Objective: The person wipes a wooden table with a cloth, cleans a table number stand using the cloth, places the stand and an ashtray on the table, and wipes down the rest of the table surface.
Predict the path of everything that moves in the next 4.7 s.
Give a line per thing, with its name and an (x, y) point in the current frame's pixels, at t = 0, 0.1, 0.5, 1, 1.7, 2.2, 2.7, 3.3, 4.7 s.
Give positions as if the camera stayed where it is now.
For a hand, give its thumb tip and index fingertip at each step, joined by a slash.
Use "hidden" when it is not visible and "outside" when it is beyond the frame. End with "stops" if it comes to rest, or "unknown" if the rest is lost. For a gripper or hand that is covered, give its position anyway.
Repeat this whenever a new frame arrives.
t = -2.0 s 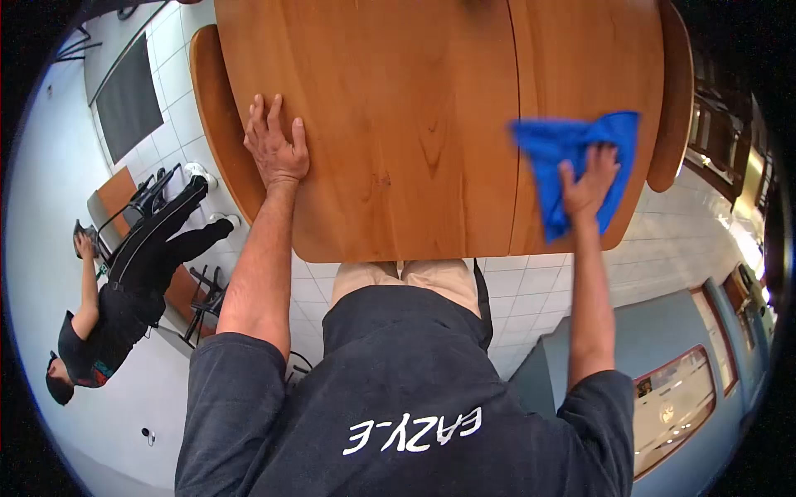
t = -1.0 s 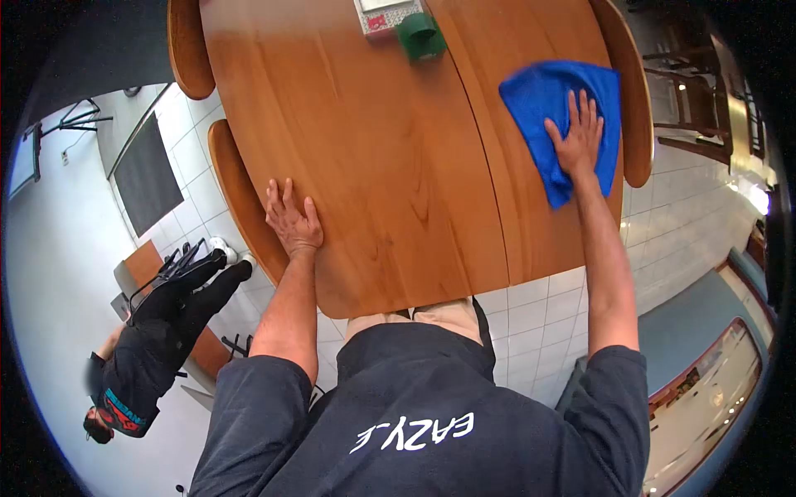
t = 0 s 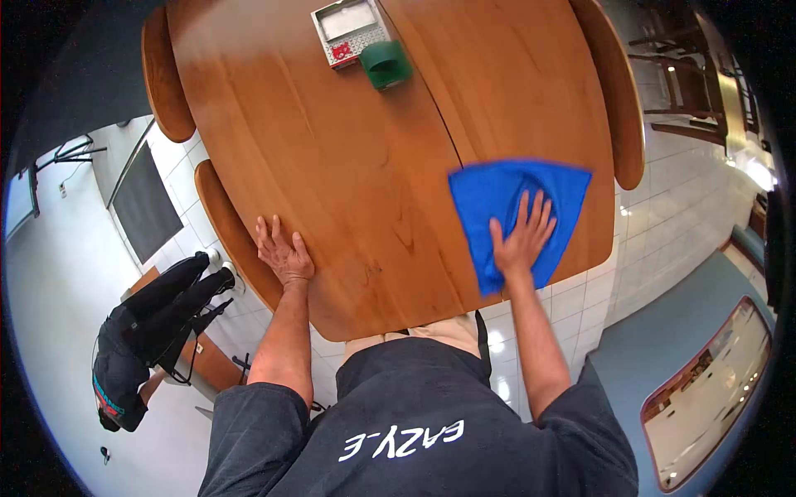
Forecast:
blue cloth: (519, 217) (515, 243) (534, 75) (587, 176) (376, 289) (434, 284) (586, 218) (587, 216) (385, 261)
left hand: (297, 234)/(275, 216) (297, 234)/(275, 216) (298, 232)/(275, 215) (298, 234)/(276, 216) (300, 233)/(276, 215) (301, 233)/(277, 216) (301, 233)/(277, 216) (301, 234)/(277, 217) (252, 236)/(246, 224)
right hand: (494, 219)/(528, 193) (492, 244)/(525, 219) (508, 62)/(542, 39) (585, 166)/(616, 165) (345, 290)/(378, 275) (402, 279)/(445, 265) (580, 203)/(617, 203) (581, 198)/(616, 200) (359, 252)/(398, 235)

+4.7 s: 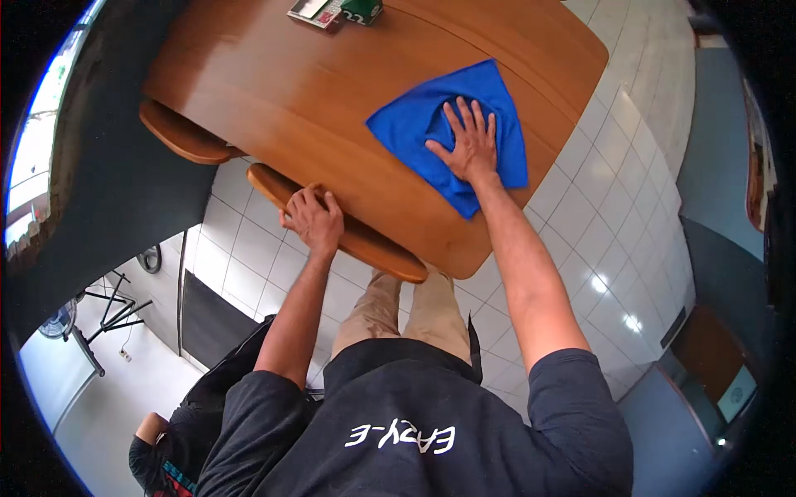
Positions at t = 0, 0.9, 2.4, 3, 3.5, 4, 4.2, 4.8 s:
blue cloth: (455, 134) (542, 13) (335, 161) (238, 107) (197, 79) (164, 65) (158, 63) outside
left hand: (327, 193)/(316, 187) (330, 194)/(315, 184) (263, 255)/(263, 244) (224, 305)/(225, 303) (159, 154)/(160, 149) (154, 124)/(157, 118) (151, 121)/(156, 118) (172, 55)/(170, 51)
right hand: (430, 143)/(448, 104) (521, 3)/outside (314, 176)/(328, 141) (226, 124)/(228, 95) (187, 96)/(185, 74) (152, 88)/(151, 72) (141, 89)/(141, 73) (185, 7)/outside

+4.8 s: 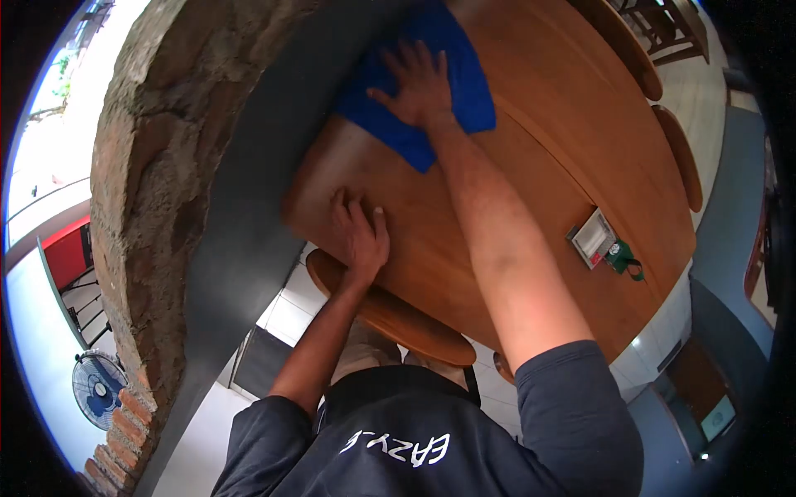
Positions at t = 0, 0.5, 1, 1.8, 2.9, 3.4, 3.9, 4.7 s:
blue cloth: (419, 84) (506, 15) (533, 6) (472, 153) (545, 97) (589, 58) (590, 72) (513, 211)
left hand: (380, 211)/(364, 192) (389, 192)/(364, 176) (388, 191)/(363, 175) (391, 193)/(368, 178) (378, 178)/(357, 163) stops
right hand: (371, 90)/(387, 48) outside outside (440, 160)/(464, 120) (518, 85)/(552, 62) (571, 30)/(598, 24) (574, 46)/(601, 38) (484, 199)/(524, 175)

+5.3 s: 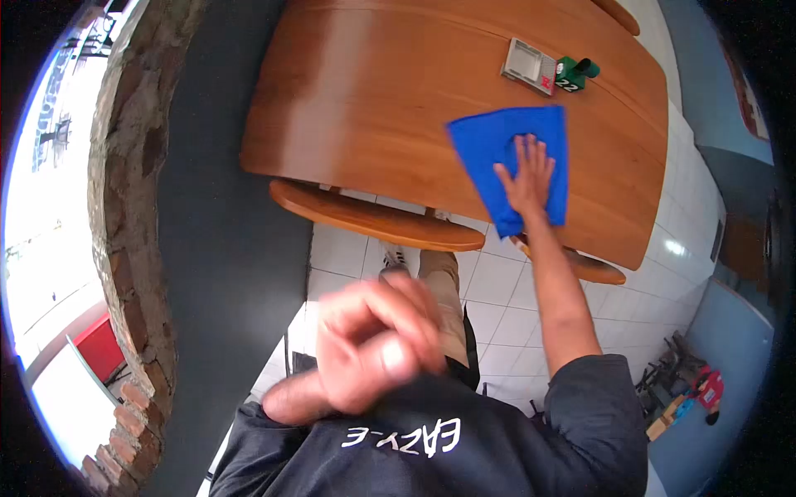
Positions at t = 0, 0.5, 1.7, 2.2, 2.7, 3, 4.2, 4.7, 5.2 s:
blue cloth: (516, 162) (488, 160) (565, 155) (645, 209) (599, 188) (512, 176) (633, 239) (647, 202) (651, 115)
left hand: (410, 354)/(412, 343) outside unknown
right hand: (498, 164)/(520, 136) (458, 154)/(487, 131) (549, 149)/(571, 126) (648, 202)/(661, 205) (582, 184)/(606, 171) (488, 199)/(501, 163) (622, 246)/(640, 229) (637, 202)/(653, 186) (643, 113)/(653, 97)

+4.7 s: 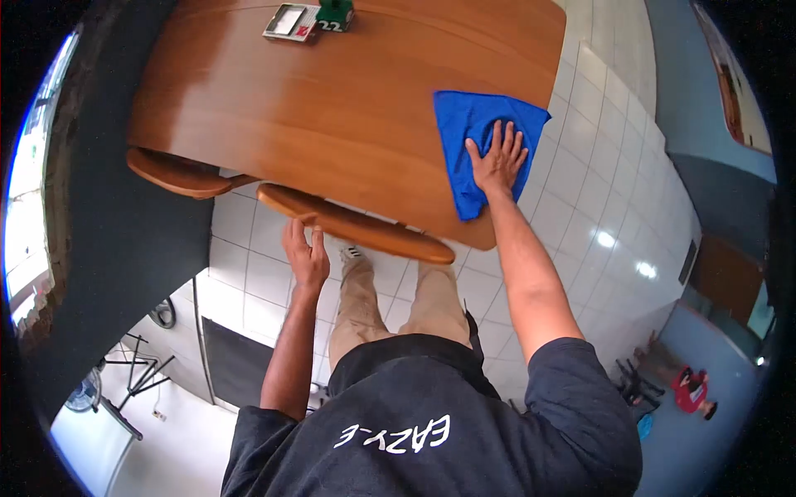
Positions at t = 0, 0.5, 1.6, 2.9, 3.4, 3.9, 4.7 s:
blue cloth: (489, 143) (515, 45) (524, 34) (496, 106) (525, 4) outside (449, 118)
left hand: (315, 229)/(312, 217) (344, 187)/(328, 183) (347, 189)/(329, 184) (338, 204)/(321, 198) (344, 193)/(320, 190) (343, 189)/(317, 187) (335, 200)/(316, 194)
right hand: (469, 142)/(501, 121) (498, 42)/(519, 25) (510, 33)/(530, 17) (473, 110)/(495, 80) (515, 2)/outside outside (427, 140)/(427, 98)

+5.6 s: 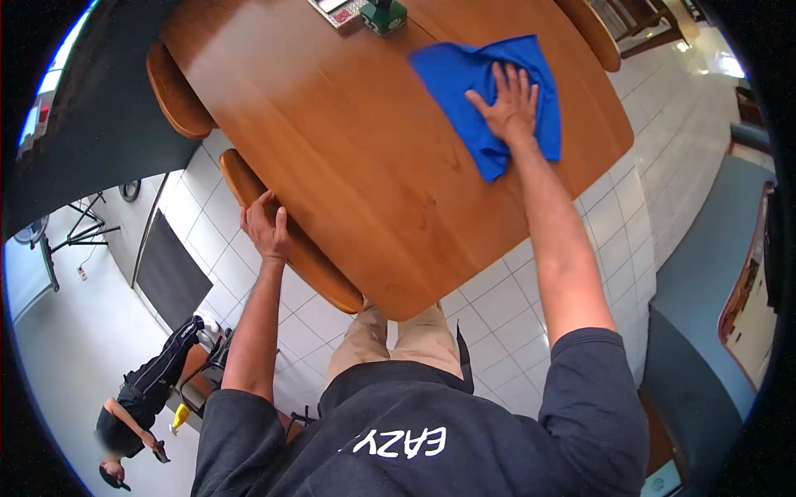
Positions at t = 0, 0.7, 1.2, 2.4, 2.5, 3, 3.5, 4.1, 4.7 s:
blue cloth: (498, 97) (556, 34) (504, 45) (371, 147) (359, 158) (396, 112) (518, 61) (514, 29) hidden
right hand: (468, 94)/(499, 61) (546, 23)/(570, 15) (476, 41)/(502, 16) unknown

